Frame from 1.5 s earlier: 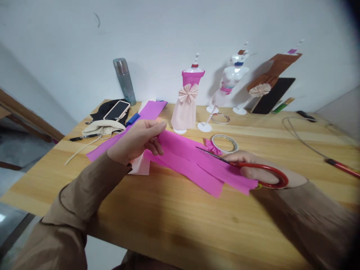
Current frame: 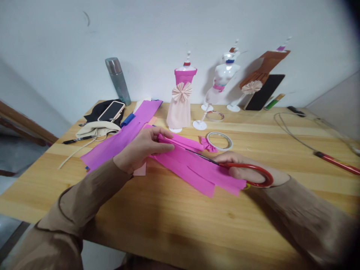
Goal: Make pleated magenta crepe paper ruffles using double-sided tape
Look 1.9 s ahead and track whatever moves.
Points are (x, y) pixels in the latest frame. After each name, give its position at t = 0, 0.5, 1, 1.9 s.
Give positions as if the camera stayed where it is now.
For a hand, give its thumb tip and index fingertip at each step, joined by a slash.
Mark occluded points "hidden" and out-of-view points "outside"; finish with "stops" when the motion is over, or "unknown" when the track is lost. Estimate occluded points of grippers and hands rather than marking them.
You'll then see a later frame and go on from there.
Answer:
left hand: (177, 148)/(171, 140) (181, 155)/(175, 153) (180, 160)/(179, 159) (184, 165)/(182, 163)

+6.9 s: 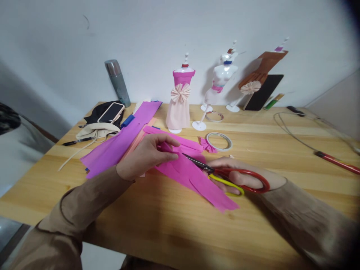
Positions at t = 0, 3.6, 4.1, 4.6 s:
left hand: (180, 157)/(178, 147) (180, 159)/(174, 154) (180, 159)/(182, 140) (181, 160)/(184, 140)

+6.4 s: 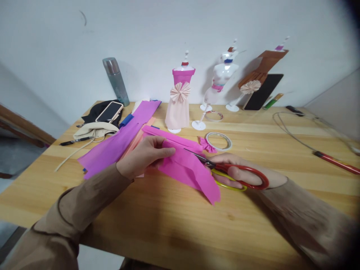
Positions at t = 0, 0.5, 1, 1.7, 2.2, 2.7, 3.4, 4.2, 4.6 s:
red and yellow handled scissors: (220, 168) (228, 169) (220, 152) (221, 152) (217, 153) (215, 154) (211, 156) stops
left hand: (178, 150)/(169, 155) (175, 149)/(166, 151) (175, 147)/(166, 153) (174, 147)/(166, 151) (178, 149)/(170, 154) (176, 147)/(168, 153) (182, 150)/(174, 157) (182, 151)/(172, 158) (184, 155)/(175, 159)
right hand: (228, 170)/(201, 174) (242, 175)/(211, 176) (215, 156)/(204, 140) (216, 154)/(207, 139) (211, 155)/(205, 139) (207, 156)/(203, 141) (203, 158)/(201, 143) (204, 159)/(200, 144) (204, 160)/(201, 147)

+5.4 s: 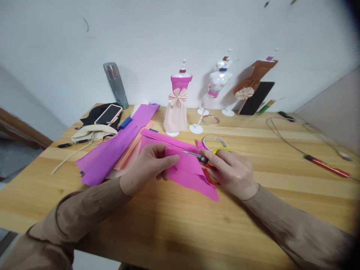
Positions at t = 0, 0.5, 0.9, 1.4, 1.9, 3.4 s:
left hand: (181, 157)/(171, 164) (180, 158)/(172, 164) (182, 160)/(174, 169) (181, 163)/(174, 170) (183, 164)/(175, 170) (188, 171)/(180, 178)

